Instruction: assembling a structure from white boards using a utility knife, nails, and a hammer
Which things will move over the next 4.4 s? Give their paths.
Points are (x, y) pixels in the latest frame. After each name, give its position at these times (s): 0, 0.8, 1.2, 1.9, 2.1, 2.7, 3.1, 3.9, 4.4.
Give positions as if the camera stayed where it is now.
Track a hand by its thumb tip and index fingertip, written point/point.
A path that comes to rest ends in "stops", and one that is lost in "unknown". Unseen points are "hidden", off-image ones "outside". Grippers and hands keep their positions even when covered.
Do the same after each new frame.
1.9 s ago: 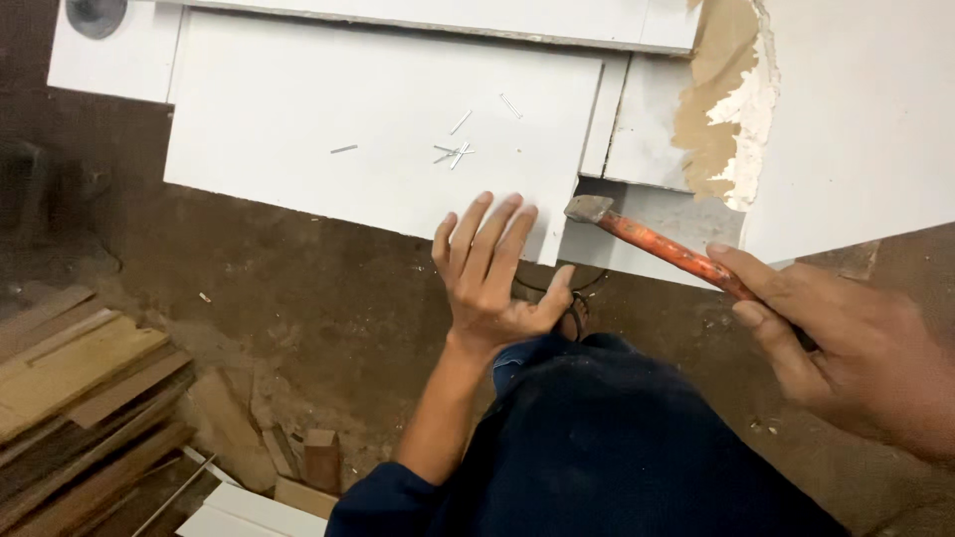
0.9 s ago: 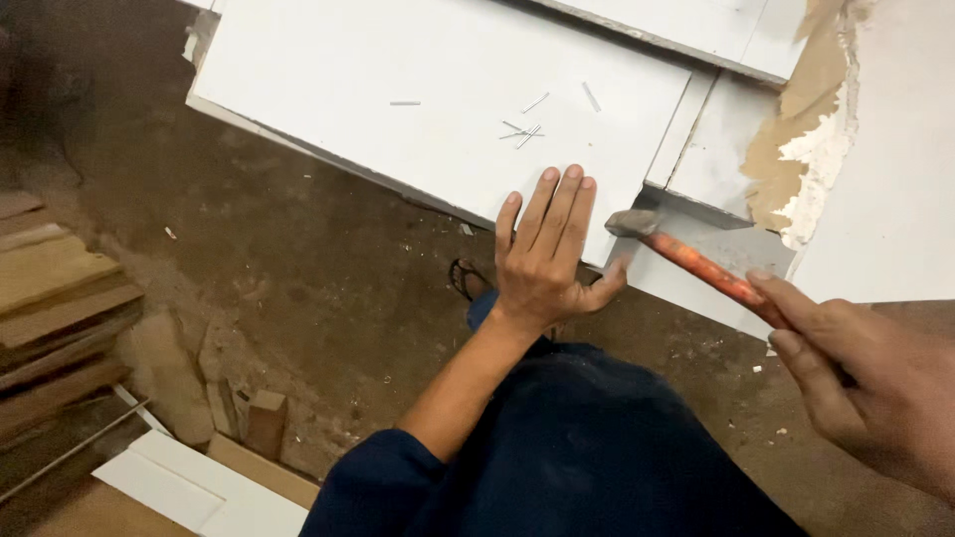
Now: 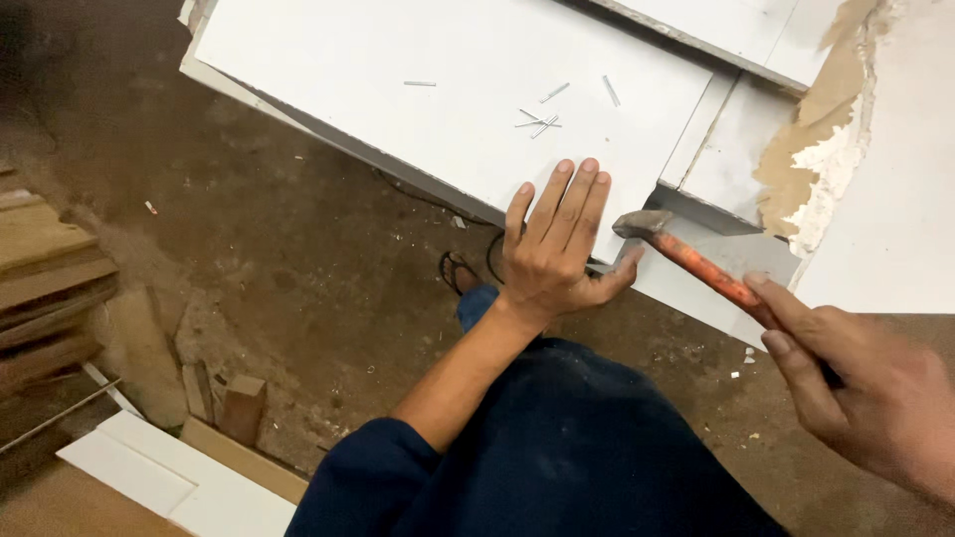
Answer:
hammer with orange handle: (701, 267) (747, 270) (709, 267) (693, 265) (694, 267) (817, 278) (829, 307) (707, 275) (734, 304)
thin steel nail: (610, 90) (610, 90) (610, 90) (610, 90) (610, 90) (610, 90) (622, 161) (650, 331) (678, 351)
thin steel nail: (612, 91) (612, 91) (612, 91) (612, 91) (612, 91) (612, 91) (621, 166) (641, 330) (653, 348)
left hand: (641, 243)/(607, 176) (636, 242)/(607, 174) (641, 242)/(607, 175) (641, 245)/(605, 175) (645, 247)/(607, 175) (619, 186)/(614, 147) (573, 77)/(589, 97) (645, 337)/(640, 339) (674, 337)/(670, 347)
right hand: (779, 340)/(758, 278) (799, 341)/(792, 282) (773, 349)/(763, 288) (764, 345)/(747, 277) (762, 350)/(744, 277) (824, 365)/(842, 306) (810, 394)/(840, 341) (663, 329)/(655, 340) (695, 346)/(688, 355)

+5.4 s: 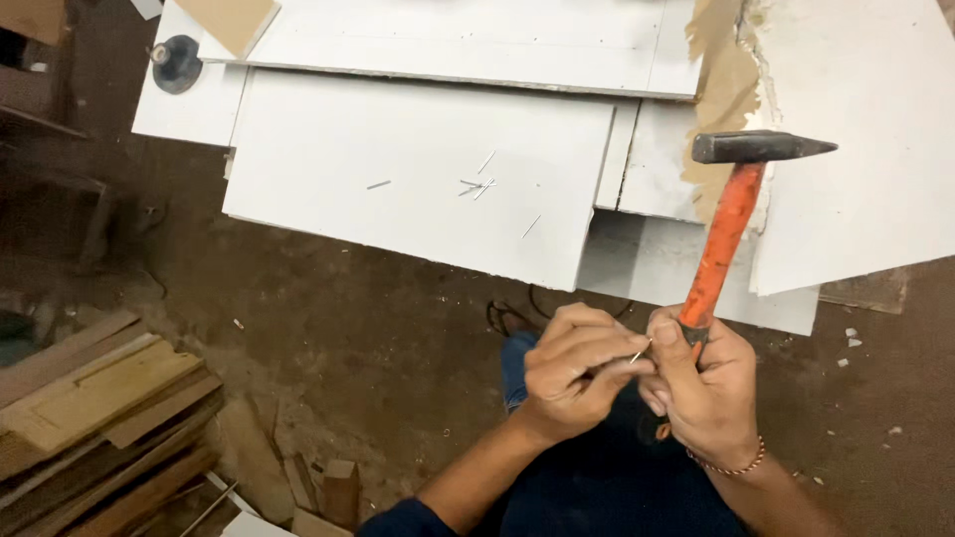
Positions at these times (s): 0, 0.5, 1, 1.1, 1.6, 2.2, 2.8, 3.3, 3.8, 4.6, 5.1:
hammer with orange handle: (722, 243) (717, 267) (744, 321) (746, 320) (748, 326) (741, 281) (701, 246) (684, 249) (699, 247) (704, 257) (694, 268)
thin steel nail: (639, 354) hidden hidden hidden hidden hidden hidden hidden (573, 225) stops
left hand: (644, 360)/(640, 345) (580, 248)/(591, 255) (572, 223)/(581, 221) (573, 225)/(582, 222) (573, 226)/(580, 223) (575, 228)/(575, 228) (572, 231)/(570, 230) (574, 233)/(570, 229) (592, 244)/(562, 211) (570, 229)/(572, 224) (553, 227)/(562, 214)
right hand: (662, 324)/(653, 343) (670, 344)/(655, 349) (704, 381)/(692, 386) (707, 380)/(692, 392) (717, 385)/(706, 382) (773, 377)/(773, 314) (786, 331)/(762, 254) (766, 327)/(736, 258) (774, 328)/(749, 262) (770, 339)/(754, 276) (758, 350)/(747, 292)

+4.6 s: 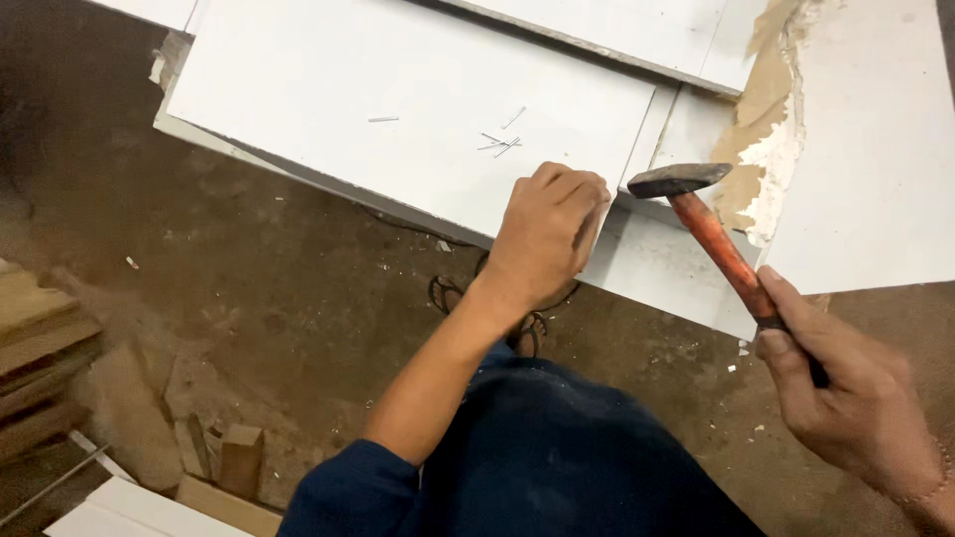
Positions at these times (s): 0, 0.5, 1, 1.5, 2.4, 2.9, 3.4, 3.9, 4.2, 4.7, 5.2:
hammer with orange handle: (722, 254) (712, 263) (704, 259) (700, 247) (686, 249) (695, 251) (697, 247) (683, 248) (687, 245) (677, 243) (775, 276)
left hand: (601, 205)/(604, 201) (591, 199)/(601, 187) (604, 198)/(608, 192) (604, 200)/(604, 195) (601, 207)/(602, 192) (609, 235)/(603, 159) (604, 232)/(603, 157) (604, 234)/(605, 161) (604, 234)/(605, 159) (604, 236)/(605, 161) (604, 245)/(612, 140)
right hand: (773, 338)/(769, 278) (760, 348)/(759, 292) (758, 345)/(751, 281) (758, 333)/(748, 270) (750, 337)/(731, 268) (752, 333)/(737, 265) (752, 328)/(744, 272) (740, 331)/(726, 266) (740, 324)/(731, 265) (733, 321)/(721, 263) (800, 370)/(811, 326)

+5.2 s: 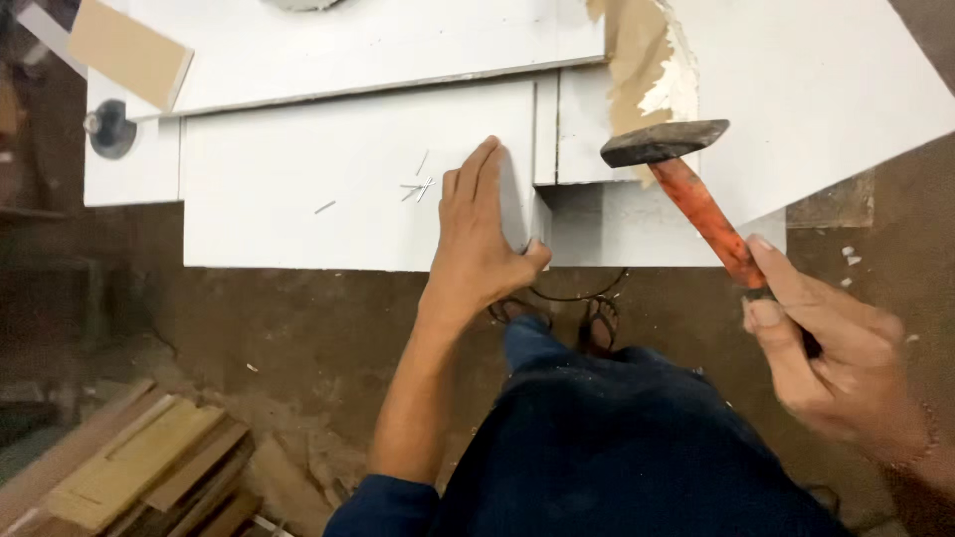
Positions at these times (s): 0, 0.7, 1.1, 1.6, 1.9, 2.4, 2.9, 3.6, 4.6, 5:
hammer with orange handle: (704, 216) (894, 292) (897, 303) (881, 308) (873, 312) (858, 307) (839, 308) (702, 294) (652, 427) (687, 405)
thin steel nail: hidden hidden (489, 218) (489, 218) (489, 218) (489, 218) (489, 218) (610, 315) (556, 412) (599, 444)
left hand: (535, 245)/(502, 151) (519, 174)/(492, 178) (530, 246)/(487, 187) (571, 271)/(468, 281) (564, 272)/(467, 281) (549, 255)/(494, 310) (478, 231)/(486, 230) (602, 295)/(598, 282) (547, 420)/(558, 405) (593, 450)/(595, 449)
right hand: (762, 304)/(760, 254) (891, 396)/(929, 326) (879, 401)/(919, 335) (867, 404)/(911, 338) (861, 408)/(906, 346) (844, 400)/(872, 328) (832, 400)/(859, 333) (626, 320)/(628, 311) (565, 421)/(560, 414) (610, 442)/(602, 440)

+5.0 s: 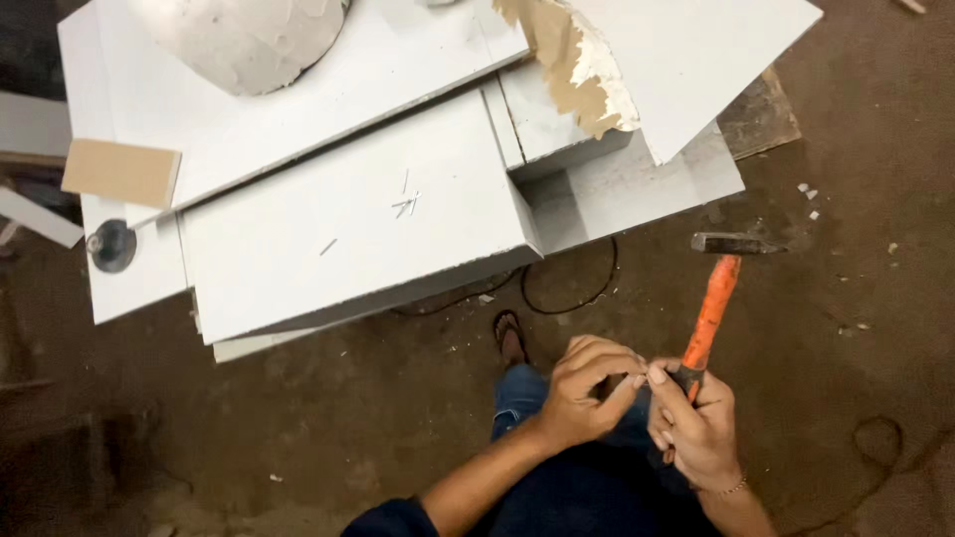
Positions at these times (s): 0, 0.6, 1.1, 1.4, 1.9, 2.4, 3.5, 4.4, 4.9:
hammer with orange handle: (710, 313) (717, 311) (596, 274) (592, 263) (589, 255) (598, 249) (600, 249) (538, 337) (515, 324)
left hand: (642, 372)/(644, 370) (645, 285)/(650, 277) (579, 220)/(586, 220) (567, 220)/(567, 220) (567, 217)/(567, 217) (562, 212)/(562, 213) (588, 209)/(596, 213) (548, 273)/(554, 274) (549, 269)/(555, 270)
right hand: (655, 373)/(648, 376) (664, 351)/(654, 344) (549, 277)/(561, 280) (545, 258)/(551, 271) (539, 257)/(549, 270) (539, 253)/(551, 267) (541, 255)/(554, 265) (503, 332)/(487, 334) (487, 331)/(464, 322)

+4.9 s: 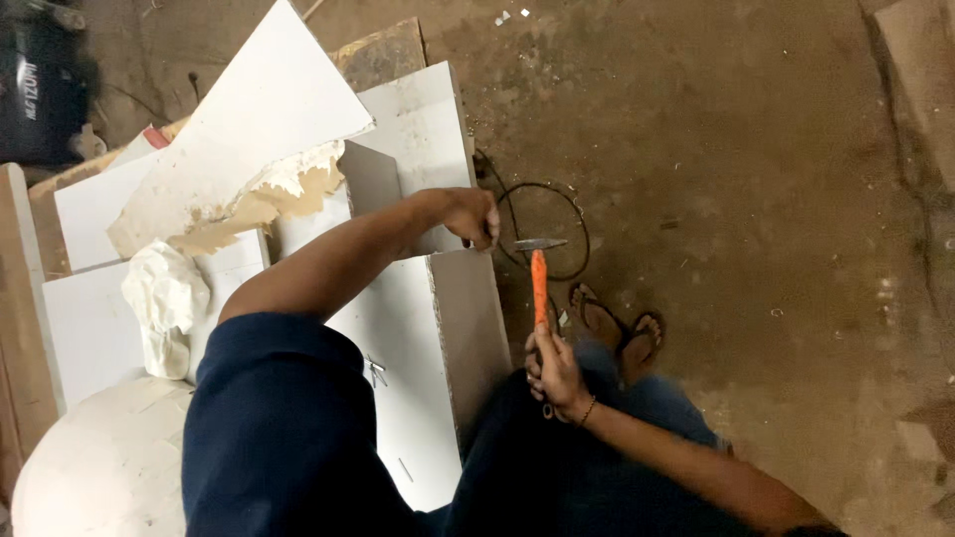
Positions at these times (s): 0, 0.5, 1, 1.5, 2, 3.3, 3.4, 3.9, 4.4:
hammer with orange handle: (539, 294) (533, 296) (530, 293) (532, 291) (525, 292) (586, 250) (594, 232) (459, 135) (408, 162)
left hand: (488, 251)/(491, 245) (488, 252)/(492, 244) (486, 245)/(492, 247) (483, 246)/(490, 247) (485, 249)/(491, 252) (455, 210)/(452, 210) (426, 223)/(424, 207) (363, 313)/(335, 274) (433, 331)/(388, 357)
right hand: (540, 325)/(528, 348) (530, 329)/(521, 353) (525, 331)/(520, 354) (525, 328)/(519, 354) (516, 331)/(515, 354) (581, 280)/(570, 305) (584, 262)/(575, 286) (489, 173)/(479, 150) (448, 192)/(423, 160)

